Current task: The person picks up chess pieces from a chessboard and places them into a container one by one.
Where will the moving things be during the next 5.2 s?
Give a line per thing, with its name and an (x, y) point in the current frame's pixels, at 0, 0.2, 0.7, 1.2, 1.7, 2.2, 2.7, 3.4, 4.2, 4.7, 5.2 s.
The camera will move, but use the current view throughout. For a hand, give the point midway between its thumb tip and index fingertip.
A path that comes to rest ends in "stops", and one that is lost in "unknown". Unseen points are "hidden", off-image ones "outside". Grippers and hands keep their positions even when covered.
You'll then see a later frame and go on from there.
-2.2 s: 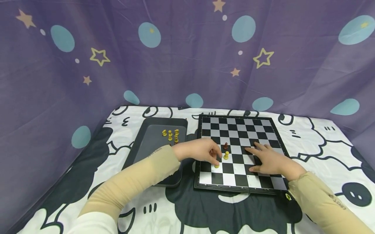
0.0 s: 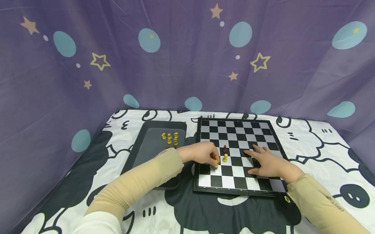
yellow chess pawn: (216, 163) (216, 163) (213, 161) (208, 157) (202, 153) (189, 146) (171, 143) (163, 138) stops
left hand: (213, 166) (213, 165) (210, 163) (205, 159) (199, 155) (187, 148) (169, 144) (160, 139) stops

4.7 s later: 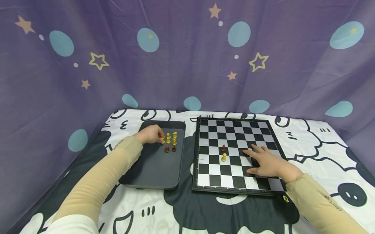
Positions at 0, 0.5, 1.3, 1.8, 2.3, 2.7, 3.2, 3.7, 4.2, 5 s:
left hand: (159, 142) (159, 140) (158, 135) (166, 136) (178, 140) (195, 143) (210, 145) (218, 143) (221, 145) (221, 148)

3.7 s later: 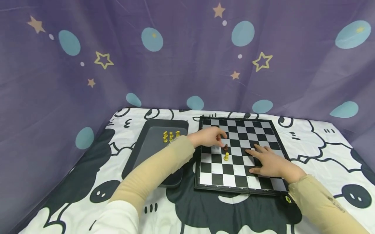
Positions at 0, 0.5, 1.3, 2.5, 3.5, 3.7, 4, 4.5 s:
dark brown chess pawn: (226, 147) (226, 147) (226, 146) (226, 147) (224, 146) (223, 145) (220, 141) (218, 144)

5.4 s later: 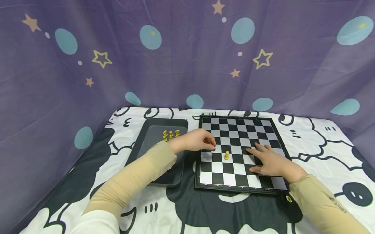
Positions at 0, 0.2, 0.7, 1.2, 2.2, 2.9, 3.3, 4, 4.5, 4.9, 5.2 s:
dark brown chess pawn: (214, 148) (213, 148) (202, 147) (184, 142) (162, 145) stops
left hand: (211, 148) (210, 148) (198, 147) (181, 143) (159, 145) (160, 147) (160, 147) (161, 139) (170, 138) (182, 140) (193, 140)

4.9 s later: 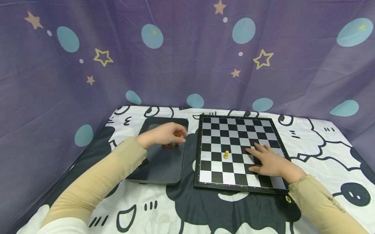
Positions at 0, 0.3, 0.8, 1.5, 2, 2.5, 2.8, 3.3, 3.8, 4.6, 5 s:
left hand: (182, 139) (193, 139) (214, 145) (222, 150) (224, 154) (224, 153) (224, 153) (223, 154) (223, 154) (220, 151) (218, 151)

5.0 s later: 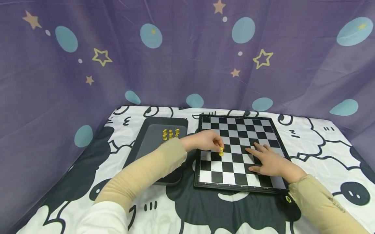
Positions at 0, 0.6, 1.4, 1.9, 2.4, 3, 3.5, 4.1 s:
yellow chess rook: (221, 151) (209, 150) (183, 138) (165, 136) (159, 133) (159, 132) (160, 132) hidden
left hand: (218, 150) (206, 148) (178, 137) (161, 134) (154, 132) stops

